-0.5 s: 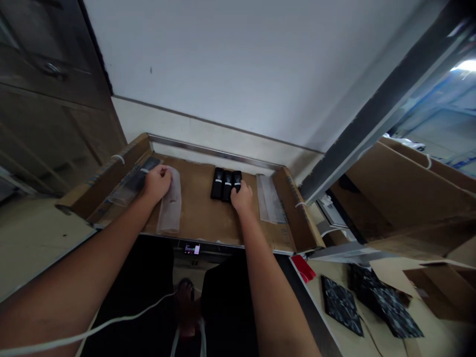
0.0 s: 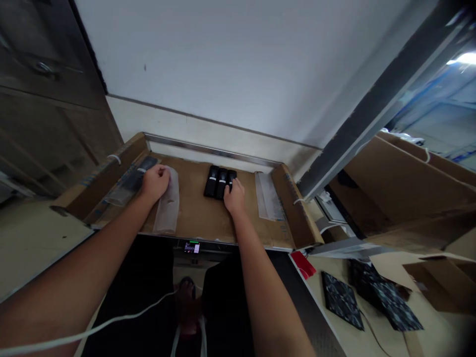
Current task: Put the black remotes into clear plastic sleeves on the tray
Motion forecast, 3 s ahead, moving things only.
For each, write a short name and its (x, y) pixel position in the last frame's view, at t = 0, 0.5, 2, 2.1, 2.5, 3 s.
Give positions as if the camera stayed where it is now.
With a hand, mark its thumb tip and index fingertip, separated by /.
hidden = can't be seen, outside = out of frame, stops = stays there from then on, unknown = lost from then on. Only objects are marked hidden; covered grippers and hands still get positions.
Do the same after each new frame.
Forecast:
clear plastic sleeve: (168, 200) (168, 201) (197, 198) (198, 198) (240, 186) (266, 196)
left hand: (168, 171)/(170, 172) (168, 171)/(170, 172) (187, 162)/(176, 173) (186, 166)/(174, 179) (170, 176)/(166, 189) (170, 180)/(167, 191)
right hand: (229, 187)/(231, 179) (233, 183)/(234, 178) (225, 211)/(225, 215) (228, 210)/(228, 212) (264, 203)/(262, 207) (284, 217)/(285, 217)

